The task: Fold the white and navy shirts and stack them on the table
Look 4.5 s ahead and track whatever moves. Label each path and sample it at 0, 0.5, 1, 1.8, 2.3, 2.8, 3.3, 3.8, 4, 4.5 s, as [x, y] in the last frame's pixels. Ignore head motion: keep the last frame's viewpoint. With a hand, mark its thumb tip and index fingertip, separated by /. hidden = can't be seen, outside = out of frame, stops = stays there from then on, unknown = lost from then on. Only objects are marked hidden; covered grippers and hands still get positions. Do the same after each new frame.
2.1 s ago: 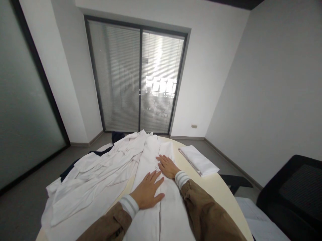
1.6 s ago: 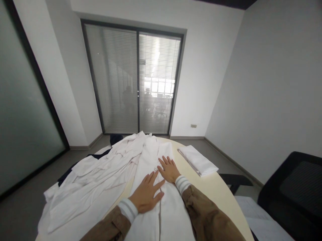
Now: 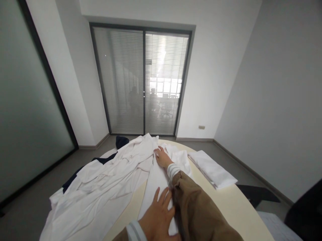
white shirt: [161, 181] [167, 184] [168, 181] [170, 180] [179, 196] [169, 235] [170, 229] [171, 237] [173, 237] [173, 233]
left hand: outside/[181, 205] outside/[182, 205] [183, 237]/[181, 200] [185, 238]/[181, 203] [180, 213]/[176, 193] unknown
right hand: [158, 157]/[155, 150] [166, 159]/[164, 155] [174, 158]/[176, 153] [173, 147]/[175, 144] [176, 145]/[178, 140] outside/[164, 206] outside/[164, 227] outside [203, 182]/[198, 182] [193, 185]/[190, 173]

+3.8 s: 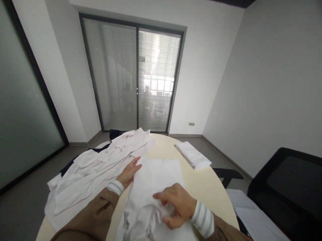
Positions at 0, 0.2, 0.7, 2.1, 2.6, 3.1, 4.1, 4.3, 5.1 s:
white shirt: [154, 194] [156, 196] [157, 196] [158, 194] [158, 196] [159, 190] [163, 180] [162, 181] [162, 184]
left hand: [142, 164]/[141, 157] [143, 165]/[141, 157] [142, 164]/[140, 155] [144, 163]/[139, 157] [142, 172]/[144, 172] [144, 166]/[142, 163] [146, 171]/[143, 160] [144, 174]/[142, 163] [143, 189]/[147, 177]
right hand: [163, 216]/[154, 195] [180, 157]/[177, 159] [175, 163]/[173, 155] [173, 163]/[174, 156] [173, 171]/[170, 161] [172, 166]/[173, 157] [177, 163]/[181, 153] [177, 167]/[179, 156] [180, 171]/[175, 163]

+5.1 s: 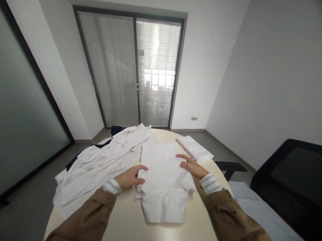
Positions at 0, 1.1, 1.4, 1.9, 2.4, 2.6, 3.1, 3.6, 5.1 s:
white shirt: [164, 177] [162, 170] [163, 170] [162, 164] [163, 163] [163, 163] [163, 162] [161, 164] [160, 167]
left hand: [145, 182]/[148, 171] [144, 177]/[150, 174] [149, 187]/[151, 169] [149, 169]/[147, 163] [148, 167]/[146, 160] [148, 166]/[147, 160] [142, 172]/[148, 168] [148, 179]/[152, 174] [154, 187]/[151, 191]
right hand: [181, 165]/[176, 156] [178, 177]/[172, 166] [179, 178]/[175, 158] [178, 169]/[183, 145] [179, 163]/[178, 155] [178, 166]/[177, 156] [177, 167]/[176, 159] [176, 181]/[170, 170] [157, 183]/[153, 168]

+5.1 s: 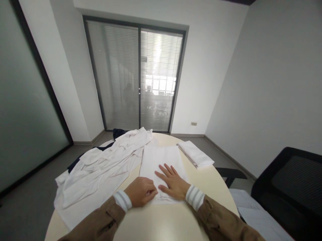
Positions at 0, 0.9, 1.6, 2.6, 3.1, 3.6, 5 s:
white shirt: [162, 171] [161, 178] [161, 184] [161, 187] [162, 187] [161, 187] [165, 186]
left hand: [156, 191]/[154, 195] [154, 204]/[163, 185] [156, 162]/[155, 155] [143, 154]/[144, 150] [145, 156]/[146, 152] [143, 150]/[144, 149] [149, 156]/[145, 153]
right hand: [159, 188]/[155, 172] [153, 161]/[154, 153] [163, 156]/[167, 151] [179, 156]/[177, 152] [180, 152]/[177, 150] [179, 153]/[175, 150] [179, 152]/[179, 148]

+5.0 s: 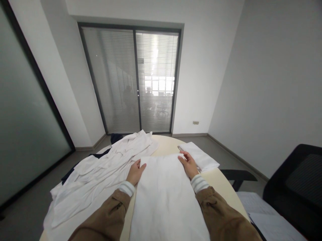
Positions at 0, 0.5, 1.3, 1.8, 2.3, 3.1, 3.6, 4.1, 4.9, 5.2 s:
white shirt: [165, 197] [165, 191] [162, 177] [162, 175] [165, 178] [163, 180] [164, 181] [163, 182] stops
left hand: [147, 163]/[143, 159] [147, 162]/[145, 158] [147, 169]/[145, 158] [146, 168]/[144, 163] [141, 164]/[136, 167] [143, 164]/[139, 167] [160, 181]/[159, 168] unknown
right hand: [179, 157]/[180, 152] [175, 161]/[174, 157] [176, 168]/[174, 156] [177, 170]/[173, 162] [179, 167]/[178, 165] [176, 168]/[174, 164] [176, 169]/[174, 164] [176, 158]/[172, 156] [166, 172]/[169, 165] [172, 168]/[174, 164]

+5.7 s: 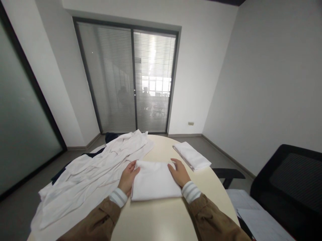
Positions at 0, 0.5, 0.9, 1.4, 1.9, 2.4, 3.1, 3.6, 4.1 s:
white shirt: [155, 181] [157, 172] [157, 171] [190, 144] [190, 148] [191, 152] stops
white shirt: [94, 174] [94, 174] [94, 174] [94, 174] [94, 174] [94, 174] [97, 173] [103, 171] [115, 167]
left hand: [141, 167]/[138, 162] [140, 165]/[138, 161] [138, 164]/[137, 162] [144, 176]/[145, 171] [144, 178]/[146, 172] [142, 177]/[145, 170] [118, 163]/[118, 161] [138, 173]/[143, 171] [134, 164]/[131, 155]
right hand: [170, 164]/[172, 159] [172, 165]/[172, 158] [172, 166]/[172, 158] [198, 151]/[203, 147] unknown

